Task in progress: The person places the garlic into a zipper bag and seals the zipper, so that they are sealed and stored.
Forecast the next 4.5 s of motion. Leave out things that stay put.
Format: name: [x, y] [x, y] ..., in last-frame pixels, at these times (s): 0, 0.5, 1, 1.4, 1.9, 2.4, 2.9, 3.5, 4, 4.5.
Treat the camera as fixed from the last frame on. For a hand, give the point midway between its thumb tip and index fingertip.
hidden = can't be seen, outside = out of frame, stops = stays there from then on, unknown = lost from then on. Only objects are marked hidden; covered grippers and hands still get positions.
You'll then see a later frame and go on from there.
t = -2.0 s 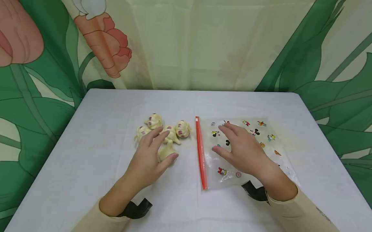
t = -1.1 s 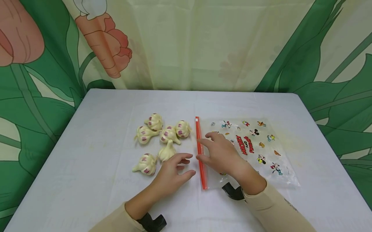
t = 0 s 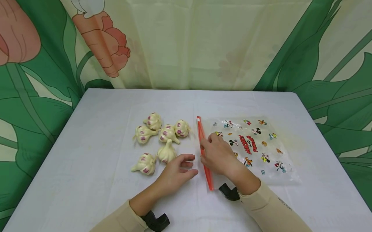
clear cartoon-printed bag with red zipper: [245, 151] [247, 150] [247, 148] [244, 145] [240, 141] [236, 135] [236, 134] [236, 138] [237, 141] [237, 142]
left hand: [198, 165] [201, 163] [206, 159] [209, 159] [204, 159] [201, 157] [201, 155] [198, 156] [171, 145] [167, 145]
right hand: [205, 153] [209, 147] [211, 142] [211, 141] [219, 134] [225, 132] [227, 131] [223, 133] stops

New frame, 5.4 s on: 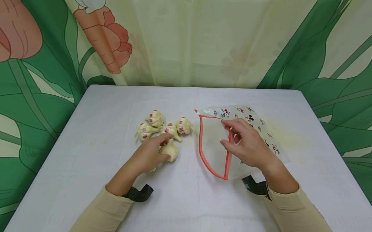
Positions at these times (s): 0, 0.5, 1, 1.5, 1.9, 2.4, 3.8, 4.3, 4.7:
left hand: [173, 147] [175, 147] [173, 150] [175, 155] [174, 156] [175, 152] [203, 137] stops

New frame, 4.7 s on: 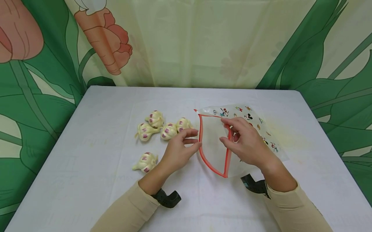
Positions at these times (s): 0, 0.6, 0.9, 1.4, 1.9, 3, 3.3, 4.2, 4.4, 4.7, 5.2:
purple-streaked garlic bulb: [148, 162] [148, 162] [148, 162] [148, 162] [147, 162] [148, 164] [153, 165] [192, 147] [201, 142] [207, 140] [215, 141]
left hand: [201, 138] [185, 143] [170, 148] [153, 156] [152, 162] [153, 164] [157, 164] [193, 146] [201, 142] [207, 139] [210, 140]

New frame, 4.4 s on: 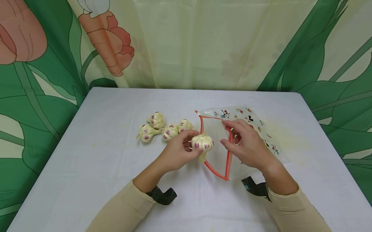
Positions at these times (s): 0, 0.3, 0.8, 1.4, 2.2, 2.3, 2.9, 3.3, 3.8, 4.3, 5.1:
purple-streaked garlic bulb: [202, 143] [208, 141] [217, 142] hidden hidden hidden hidden hidden hidden hidden hidden
purple-streaked garlic bulb: [170, 133] [170, 133] [170, 133] [170, 133] [170, 133] [170, 133] [172, 133] [173, 134] [174, 140] stops
left hand: [202, 143] [209, 140] [211, 141] [210, 143] [203, 144] [198, 142] [177, 130] [177, 134] [175, 138] [176, 142] [177, 142]

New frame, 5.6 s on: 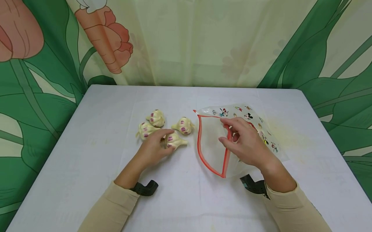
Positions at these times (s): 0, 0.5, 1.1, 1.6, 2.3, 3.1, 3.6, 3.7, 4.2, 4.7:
purple-streaked garlic bulb: [174, 140] [176, 140] [187, 139] [194, 141] [206, 141] [227, 145] [227, 145] [227, 145] hidden hidden
left hand: [176, 140] [177, 139] [186, 137] [194, 139] [208, 142] [205, 137] [205, 138] [205, 138] [193, 132] [190, 127]

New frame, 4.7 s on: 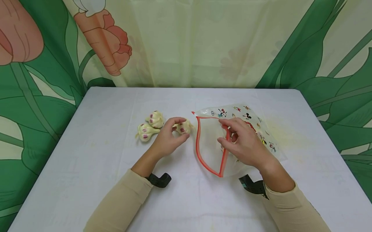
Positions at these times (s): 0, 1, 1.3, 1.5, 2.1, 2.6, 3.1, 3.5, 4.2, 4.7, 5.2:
purple-streaked garlic bulb: [184, 127] [184, 127] [185, 128] [185, 129] [184, 141] [185, 150] [194, 143] [207, 140] [208, 138] [209, 136] [211, 134]
left hand: [189, 127] [187, 126] [188, 127] [188, 128] [188, 140] [187, 148] [193, 142] [207, 141] [210, 140] [211, 138] [212, 136]

